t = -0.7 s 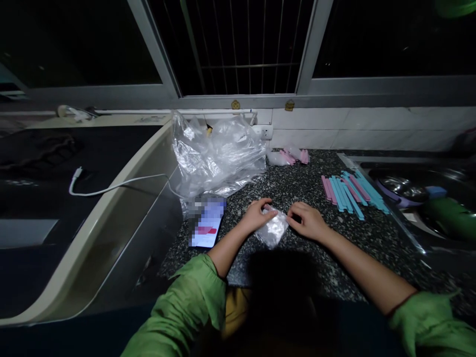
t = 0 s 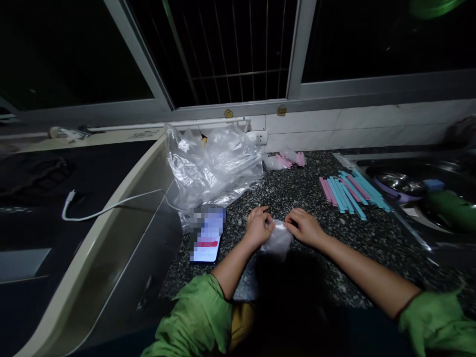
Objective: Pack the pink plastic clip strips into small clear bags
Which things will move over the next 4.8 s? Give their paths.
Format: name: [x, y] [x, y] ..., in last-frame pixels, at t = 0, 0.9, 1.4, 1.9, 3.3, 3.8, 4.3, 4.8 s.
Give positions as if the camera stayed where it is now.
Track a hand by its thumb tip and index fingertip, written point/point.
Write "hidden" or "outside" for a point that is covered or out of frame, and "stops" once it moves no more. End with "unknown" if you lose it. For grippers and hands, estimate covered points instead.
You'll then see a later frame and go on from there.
small folded clear plastic bag: [277, 241] [267, 229] [266, 227] [268, 224] [274, 234] [276, 228] [270, 220] [267, 222]
left hand: [272, 223]/[272, 223] [255, 206]/[252, 201] [263, 211]/[261, 214] [263, 209]/[260, 213] [272, 215]/[270, 218] [274, 217]/[270, 219] [265, 210]/[263, 212] [265, 210]/[261, 214]
right hand: [286, 223]/[286, 223] [278, 217]/[281, 220] [279, 216]/[284, 220] [275, 226]/[282, 231] [283, 218]/[286, 222] [283, 219]/[285, 221] [279, 224]/[285, 228] [317, 194]/[323, 194]

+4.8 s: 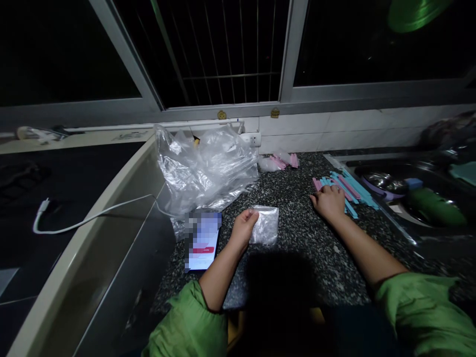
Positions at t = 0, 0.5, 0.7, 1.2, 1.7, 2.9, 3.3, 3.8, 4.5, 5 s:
pink plastic clip strip: [316, 185] [308, 191] [307, 192] [293, 196] [273, 210] [269, 217] stops
left hand: [263, 213]/[259, 217] [270, 222]/[264, 219] [270, 221]/[263, 216] [267, 220]/[262, 220] [267, 218]/[261, 219] [265, 214]/[268, 220] [258, 208]/[262, 219] stops
right hand: [312, 195]/[317, 195] [309, 198]/[313, 195] [307, 199]/[315, 197] [300, 202]/[305, 203] [284, 216]/[284, 214] [280, 222]/[280, 220] [281, 221]/[278, 219] [281, 221]/[274, 218] stops

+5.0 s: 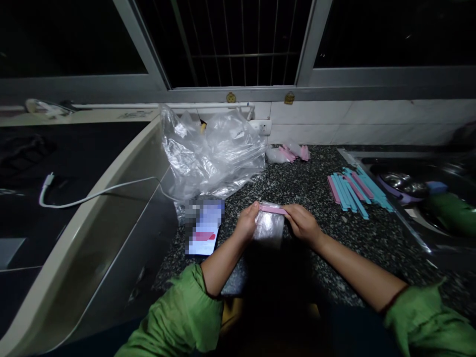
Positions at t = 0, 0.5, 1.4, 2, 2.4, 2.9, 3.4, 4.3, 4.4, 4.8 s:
small folded clear plastic bag: [269, 224] [269, 224] [264, 222] [262, 221] [262, 220] [263, 220] [266, 219] [244, 214] [246, 213] [266, 218]
pink plastic clip strip: [273, 209] [273, 209] [285, 205] [292, 205] [294, 207] [293, 207] [296, 204] [298, 202] [298, 202] [293, 205]
left hand: [261, 202]/[264, 210] [261, 200]/[264, 209] [255, 196]/[256, 209] [253, 194]/[254, 207] [254, 195]/[256, 207] [255, 195]/[257, 207] [267, 208]/[262, 203] [238, 206]/[240, 204] [238, 206]/[240, 204] [263, 211]/[258, 209]
right hand: [286, 215]/[277, 209] [286, 215]/[276, 209] [296, 207]/[292, 204] [296, 207]/[296, 203] [295, 208]/[298, 205] [293, 208]/[293, 206] [296, 204]/[296, 203] [297, 203]/[298, 200] [297, 203]/[297, 201] [292, 206]/[293, 204]

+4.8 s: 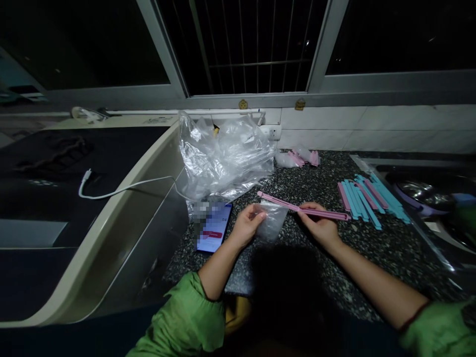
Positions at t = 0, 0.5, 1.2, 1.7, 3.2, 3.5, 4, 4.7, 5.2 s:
small folded clear plastic bag: [271, 221] [276, 225] [270, 223] [268, 224] [274, 234] stops
pink plastic clip strip: [300, 209] [295, 213] [289, 217] [288, 218] [277, 218] [278, 219] stops
left hand: [269, 214]/[264, 212] [274, 217]/[265, 206] [271, 212]/[269, 214] [271, 211]/[269, 214] [279, 219]/[277, 223] [282, 220]/[277, 223] [286, 223]/[279, 227] [280, 218]/[273, 220] [278, 218]/[273, 220]
right hand: [299, 210]/[299, 209] [295, 214]/[295, 213] [291, 218]/[292, 217] [291, 219]/[291, 216] [289, 225]/[286, 222] [288, 225]/[284, 222] [287, 225]/[282, 221] [288, 223]/[284, 219] [290, 221]/[289, 211]

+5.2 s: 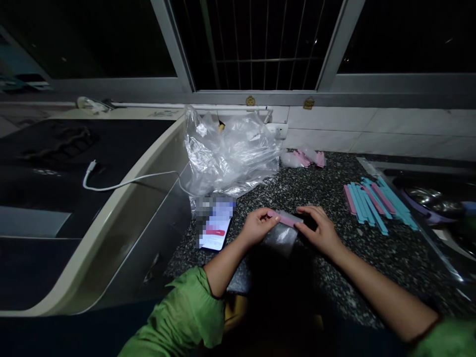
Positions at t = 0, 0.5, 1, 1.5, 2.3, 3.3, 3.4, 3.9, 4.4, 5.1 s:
small folded clear plastic bag: [282, 235] [283, 237] [282, 237] [281, 237] [281, 237] [287, 227] [286, 226] [285, 237] [282, 222] [279, 228]
left hand: [283, 218]/[277, 220] [281, 218]/[279, 220] [280, 217]/[279, 220] [278, 217]/[279, 220] [277, 216]/[277, 221] [269, 212]/[260, 209] [266, 210]/[257, 206] [282, 223]/[278, 222] [273, 209]/[269, 212] [275, 210]/[269, 215]
right hand: [294, 222]/[294, 211] [291, 225]/[290, 225] [290, 225]/[290, 226] [290, 225]/[290, 225] [290, 225]/[290, 226] [299, 218]/[298, 218] [298, 218]/[298, 219] [292, 225]/[292, 225] [291, 225]/[295, 229] [296, 219]/[293, 214]

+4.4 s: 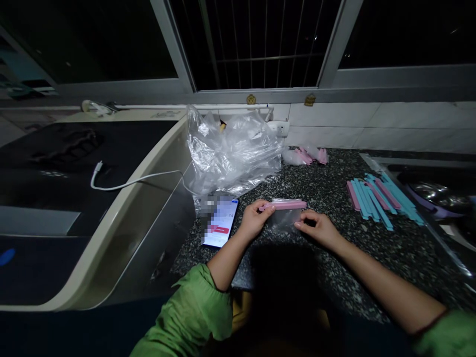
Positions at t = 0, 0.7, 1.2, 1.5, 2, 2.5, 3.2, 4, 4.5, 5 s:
small folded clear plastic bag: [286, 218] [282, 224] [290, 203] [299, 182] [298, 160] [294, 157] stops
pink plastic clip strip: [287, 205] [285, 210] [296, 192] [304, 176] [306, 158] stops
unfolded clear plastic bag: hidden hidden hidden hidden hidden hidden [255, 154] [234, 157] [266, 183] [300, 216]
left hand: [276, 206]/[272, 209] [279, 206]/[272, 212] [287, 201]/[280, 185] [297, 185]/[293, 168] [301, 170]/[299, 159] [300, 166]/[297, 157] [276, 180]/[271, 166] [241, 181]/[226, 177] [250, 179]/[233, 168] [269, 218]/[266, 208]
right hand: [294, 222]/[298, 225] [299, 216]/[297, 211] [306, 203]/[307, 203] [312, 186]/[312, 187] [310, 168]/[313, 170] [307, 162]/[311, 164] [278, 147]/[276, 149] [231, 145]/[233, 148] [296, 172]/[296, 171] [331, 214]/[326, 213]

